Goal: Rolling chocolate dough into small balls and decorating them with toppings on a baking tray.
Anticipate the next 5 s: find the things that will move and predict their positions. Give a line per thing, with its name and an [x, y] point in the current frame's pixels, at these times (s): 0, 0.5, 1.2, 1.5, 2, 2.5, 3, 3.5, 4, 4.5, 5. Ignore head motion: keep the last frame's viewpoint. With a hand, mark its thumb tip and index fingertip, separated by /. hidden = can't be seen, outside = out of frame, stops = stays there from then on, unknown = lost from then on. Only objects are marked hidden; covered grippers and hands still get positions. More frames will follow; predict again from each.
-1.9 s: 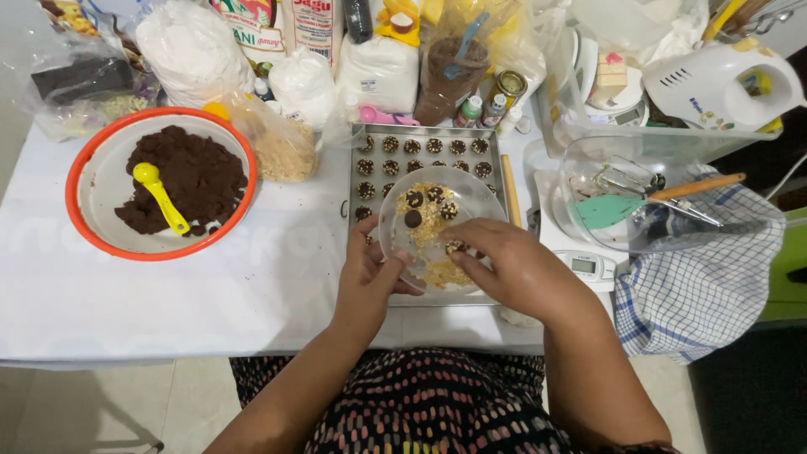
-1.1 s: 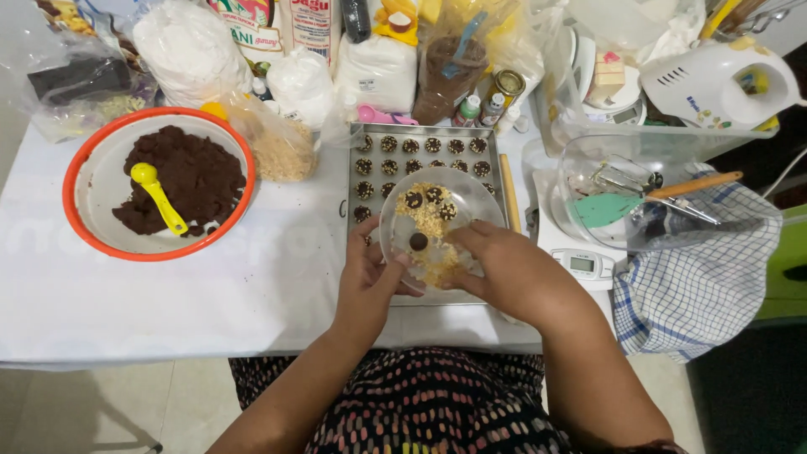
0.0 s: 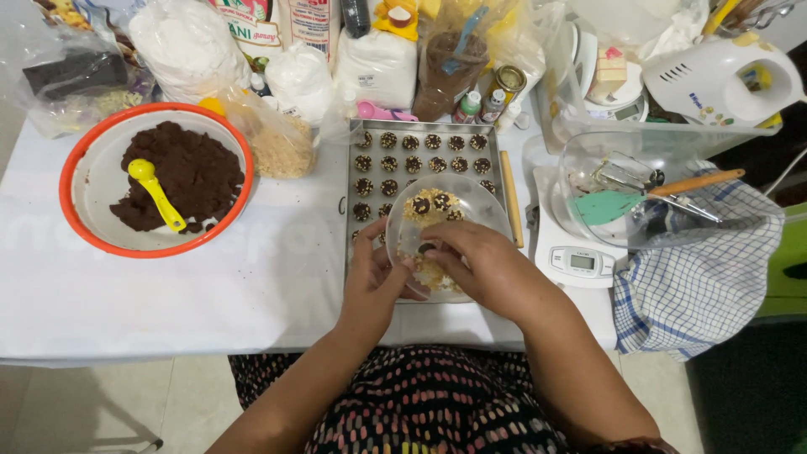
right hand: [430, 252]/[420, 237] [447, 257]/[443, 254] [431, 249]/[420, 236] [431, 250]/[419, 237] [430, 253]/[420, 238] [429, 261]/[420, 244] [434, 248]/[424, 234] [431, 250]/[418, 238] [439, 237]/[428, 222] [453, 250]/[448, 244] [429, 253]/[420, 241]

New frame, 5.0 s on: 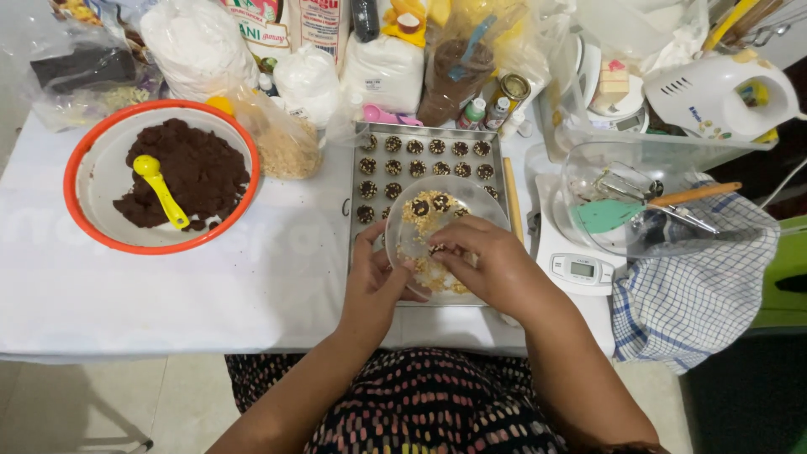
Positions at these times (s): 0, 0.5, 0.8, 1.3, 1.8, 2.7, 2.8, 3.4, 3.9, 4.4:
clear plastic bowl of chopped nuts: [448, 236] [448, 237] [450, 239] [450, 239] [436, 248] [287, 239] stops
chocolate dough ball: [438, 248] [435, 252] [435, 259] [432, 258] [418, 266] [285, 241] [287, 240] [287, 243] hidden hidden
left hand: [406, 265]/[386, 225] [406, 266]/[386, 225] [408, 266]/[390, 224] [408, 268]/[390, 227] [389, 271]/[375, 234] [268, 276]/[245, 258] [273, 275]/[238, 258] [279, 279]/[225, 267] [306, 254]/[314, 231] [317, 231]/[324, 213]
right hand: [436, 256]/[427, 245] [434, 257]/[423, 242] [425, 267]/[417, 254] [433, 265]/[427, 254] [437, 263]/[415, 255] [465, 280]/[466, 254] [463, 279]/[466, 251] [463, 278]/[468, 249] [461, 284]/[465, 253] [468, 284]/[470, 258]

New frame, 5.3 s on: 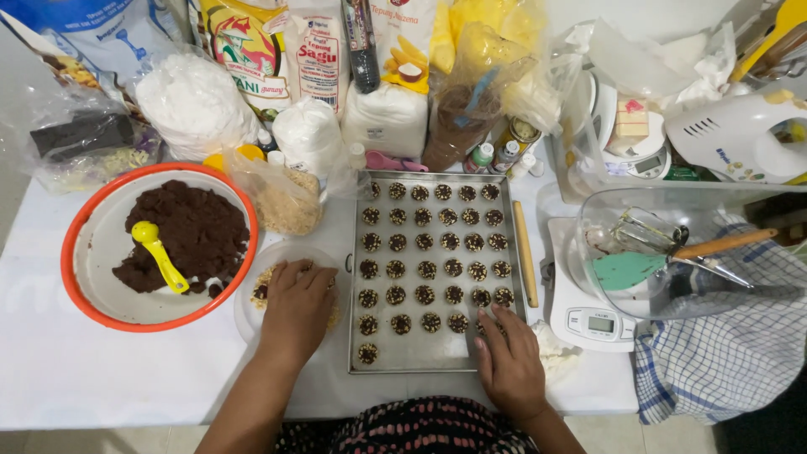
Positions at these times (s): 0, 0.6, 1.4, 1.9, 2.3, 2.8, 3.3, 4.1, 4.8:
left hand: [330, 290]/[334, 272] [323, 301]/[329, 289] [326, 311]/[327, 296] [330, 312]/[329, 290] [337, 316]/[326, 292] [327, 320]/[330, 301] [318, 325]/[329, 309] [334, 323]/[322, 293] [311, 311]/[322, 293]

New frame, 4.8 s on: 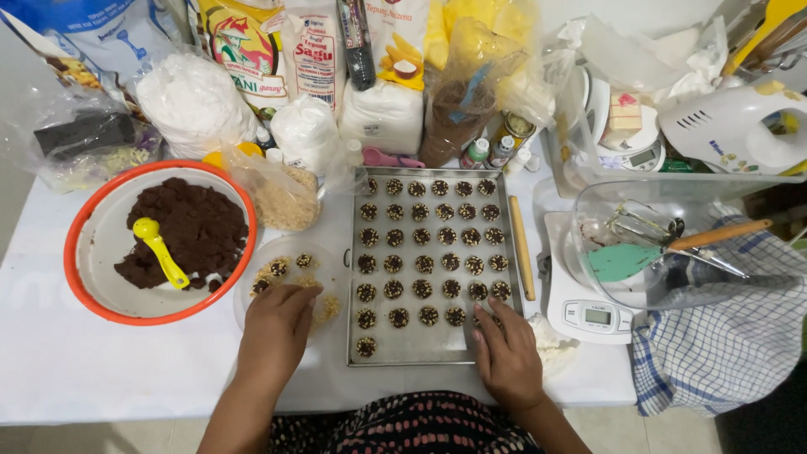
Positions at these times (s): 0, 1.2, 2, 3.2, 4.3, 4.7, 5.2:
left hand: [309, 306]/[320, 288] [320, 302]/[318, 287] [302, 296]/[309, 284] [306, 298]/[305, 281] [304, 298]/[301, 282] [305, 298]/[305, 283] [310, 297]/[308, 280]

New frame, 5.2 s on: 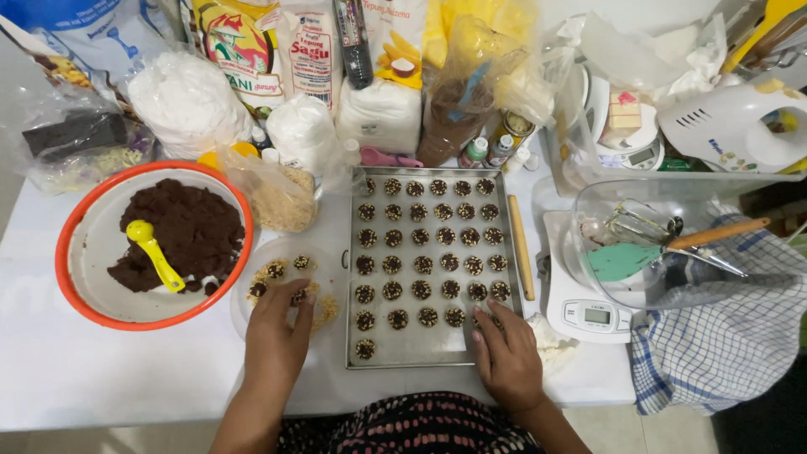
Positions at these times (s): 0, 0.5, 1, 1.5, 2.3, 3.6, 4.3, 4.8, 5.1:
chocolate dough ball: [299, 296] [307, 296] [312, 298] [311, 299] [312, 299] [312, 300] [311, 296] [303, 281] [308, 282]
left hand: [309, 300]/[307, 283] [317, 300]/[314, 281] [320, 302]/[318, 284] [319, 302]/[317, 286] [321, 300]/[317, 288] [324, 302]/[319, 288] [321, 297]/[316, 285] [314, 284]/[307, 271] [297, 281]/[306, 269]

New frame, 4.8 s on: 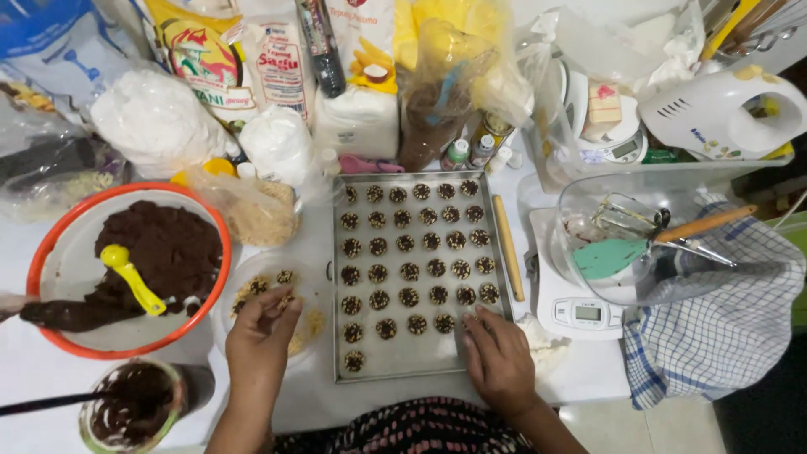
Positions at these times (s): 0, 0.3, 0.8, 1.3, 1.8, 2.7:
left hand: [296, 303]/[289, 290] [277, 301]/[286, 288] [262, 312]/[273, 292] [277, 315]/[273, 312] [224, 278]/[290, 235] [212, 284]/[280, 234]
right hand: [467, 341]/[468, 318] [469, 341]/[467, 314] [285, 334]/[274, 298] [293, 299]/[289, 268] [269, 387]/[242, 349] [304, 373]/[283, 327]

